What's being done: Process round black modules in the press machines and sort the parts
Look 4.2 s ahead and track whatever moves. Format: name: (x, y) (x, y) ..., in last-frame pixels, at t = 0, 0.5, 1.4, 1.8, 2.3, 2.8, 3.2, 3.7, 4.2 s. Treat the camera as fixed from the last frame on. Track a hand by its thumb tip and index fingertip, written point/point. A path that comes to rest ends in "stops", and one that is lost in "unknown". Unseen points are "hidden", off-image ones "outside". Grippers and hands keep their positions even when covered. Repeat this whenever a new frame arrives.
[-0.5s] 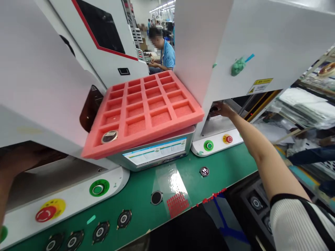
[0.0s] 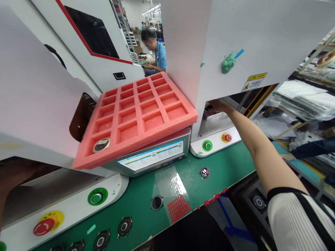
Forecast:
round black module: (157, 203) (157, 203) (154, 210) outside outside outside outside outside outside
round black module with silver rim: (209, 107) (213, 113) (213, 121) hidden hidden hidden hidden hidden hidden
round black module: hidden (31, 177) (11, 192) hidden hidden hidden hidden hidden hidden
right hand: (207, 104)/(207, 102) (205, 121)/(206, 116) (167, 202)/(168, 201) outside outside (213, 202)/(215, 209) (214, 193)/(212, 192) outside/(202, 248) outside

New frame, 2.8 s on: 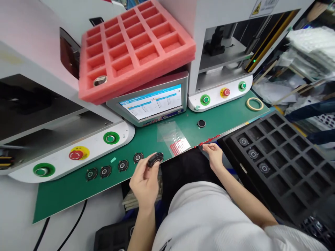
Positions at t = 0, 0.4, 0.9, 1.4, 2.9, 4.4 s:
round black module: (154, 160) (165, 161) (194, 164) (277, 180) (278, 182) (278, 182)
round black module: (201, 123) (201, 123) (201, 123) (201, 123) (196, 154) (182, 148)
left hand: (157, 162)/(156, 155) (167, 162)/(166, 156) (196, 165)/(189, 161) (203, 130)/(201, 124) (202, 153)/(203, 148) (198, 143)/(195, 139)
right hand: (204, 141)/(206, 145) (207, 139)/(205, 139) (199, 170)/(193, 158) (284, 183)/(281, 178) (214, 152)/(216, 153) (218, 156)/(224, 161)

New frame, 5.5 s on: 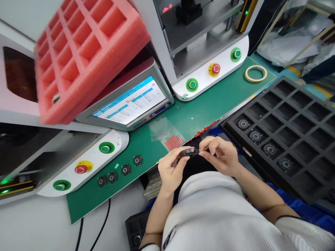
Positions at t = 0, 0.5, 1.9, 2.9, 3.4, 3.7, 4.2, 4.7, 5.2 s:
round black module: (188, 152) (165, 143) (326, 170) hidden hidden hidden hidden hidden hidden
left hand: (188, 156)/(191, 150) (164, 145)/(161, 140) (217, 153)/(216, 156) (190, 155)/(192, 155) (177, 152)/(180, 146) (177, 152)/(180, 146) (177, 152)/(179, 146) (177, 151)/(179, 145) (154, 207)/(151, 207)
right hand: (202, 153)/(213, 158) (200, 135)/(210, 138) (323, 161)/(319, 159) (175, 137)/(174, 136) (170, 138)/(171, 135) (171, 138)/(172, 136) (171, 139)/(172, 135) (163, 138)/(167, 136) (187, 165)/(191, 159)

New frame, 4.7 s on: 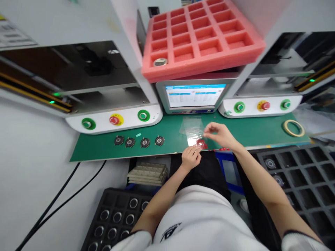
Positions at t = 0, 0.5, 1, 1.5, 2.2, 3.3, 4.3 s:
round black module with silver rim: hidden hidden (137, 202) (131, 205) (189, 185) (190, 185) (183, 171)
left hand: (200, 154)/(204, 150) (143, 193)/(140, 192) (141, 201)/(137, 199) (135, 198)/(132, 196) (194, 198)/(188, 175) (194, 194)/(191, 175) (181, 166)/(189, 169)
right hand: (203, 136)/(205, 136) (201, 172)/(205, 168) (201, 168)/(205, 164) (204, 171)/(209, 168) (194, 192)/(204, 179) (193, 188)/(205, 176) (206, 166)/(211, 164)

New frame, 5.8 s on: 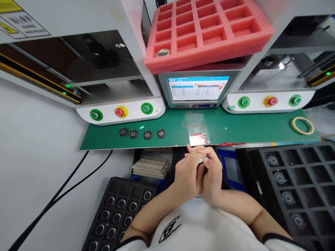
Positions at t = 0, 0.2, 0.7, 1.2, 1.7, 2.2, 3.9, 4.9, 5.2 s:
round black module with silver rim: (269, 61) (269, 61) (269, 61) (269, 61) (269, 61) (269, 61) (289, 84) (196, 136) (194, 132)
round black module with silver rim: (202, 160) (203, 161) (203, 162) (202, 160) (194, 161) (192, 164) (185, 133) (185, 142) (185, 146)
left hand: (203, 163)/(209, 154) (204, 163)/(210, 154) (205, 164)/(211, 156) (204, 162)/(211, 155) (187, 151)/(198, 162) (192, 154)/(196, 164) (192, 130)/(187, 130) (186, 129)/(194, 127) (186, 146)/(189, 143)
right hand: (202, 159)/(198, 155) (203, 158)/(199, 155) (207, 154)/(200, 157) (204, 154)/(199, 154) (201, 172)/(199, 152) (193, 173)/(195, 153) (325, 73)/(297, 78) (204, 147)/(207, 145) (193, 148)/(197, 145)

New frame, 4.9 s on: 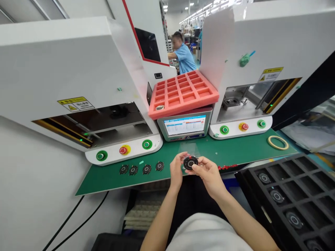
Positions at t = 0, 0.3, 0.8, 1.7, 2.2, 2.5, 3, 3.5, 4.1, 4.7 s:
round black module with silver rim: (180, 167) (179, 169) (182, 173) (186, 179) (187, 180) (167, 175) (175, 180) outside outside (138, 229)
left hand: (180, 156)/(187, 155) (180, 169)/(183, 167) (182, 178)/(186, 172) (185, 184)/(188, 177) (187, 185)/(190, 180) (169, 175)/(173, 173) (177, 179)/(180, 178) (128, 241)/(126, 243) (132, 248)/outside (141, 223)/(140, 220)
right hand: (191, 166)/(195, 165) (185, 170)/(189, 168) (188, 174)/(190, 174) (193, 179)/(191, 183) (196, 182)/(192, 187) (208, 171)/(214, 174) (215, 167)/(213, 168) (210, 170)/(216, 172) (206, 169)/(209, 174) (205, 157)/(205, 156)

